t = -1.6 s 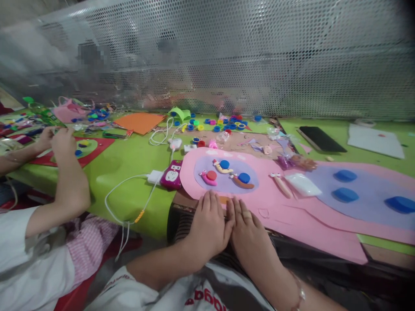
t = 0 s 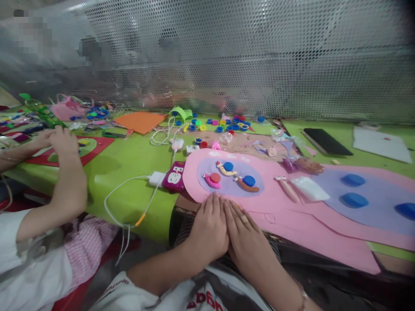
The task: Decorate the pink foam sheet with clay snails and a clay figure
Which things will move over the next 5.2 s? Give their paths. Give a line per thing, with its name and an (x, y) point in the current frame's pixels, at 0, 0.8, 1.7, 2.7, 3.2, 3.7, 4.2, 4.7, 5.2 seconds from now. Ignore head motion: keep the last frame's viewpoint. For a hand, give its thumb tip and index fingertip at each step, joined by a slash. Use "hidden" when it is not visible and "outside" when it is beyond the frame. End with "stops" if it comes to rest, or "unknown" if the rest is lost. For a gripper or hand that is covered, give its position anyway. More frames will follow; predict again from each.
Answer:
left hand: (227, 225)/(225, 200) (230, 222)/(220, 198) (207, 204)/(213, 194) (203, 194)/(208, 191) (205, 191)/(209, 186) (205, 197)/(210, 191) (216, 224)/(223, 213) (229, 230)/(227, 212) (238, 238)/(241, 215)
right hand: (232, 233)/(223, 208) (236, 232)/(231, 206) (245, 231)/(249, 204) (241, 231)/(240, 213) (238, 233)/(242, 209) (229, 231)/(230, 207) (235, 233)/(232, 209) (242, 236)/(242, 204) (246, 235)/(249, 204)

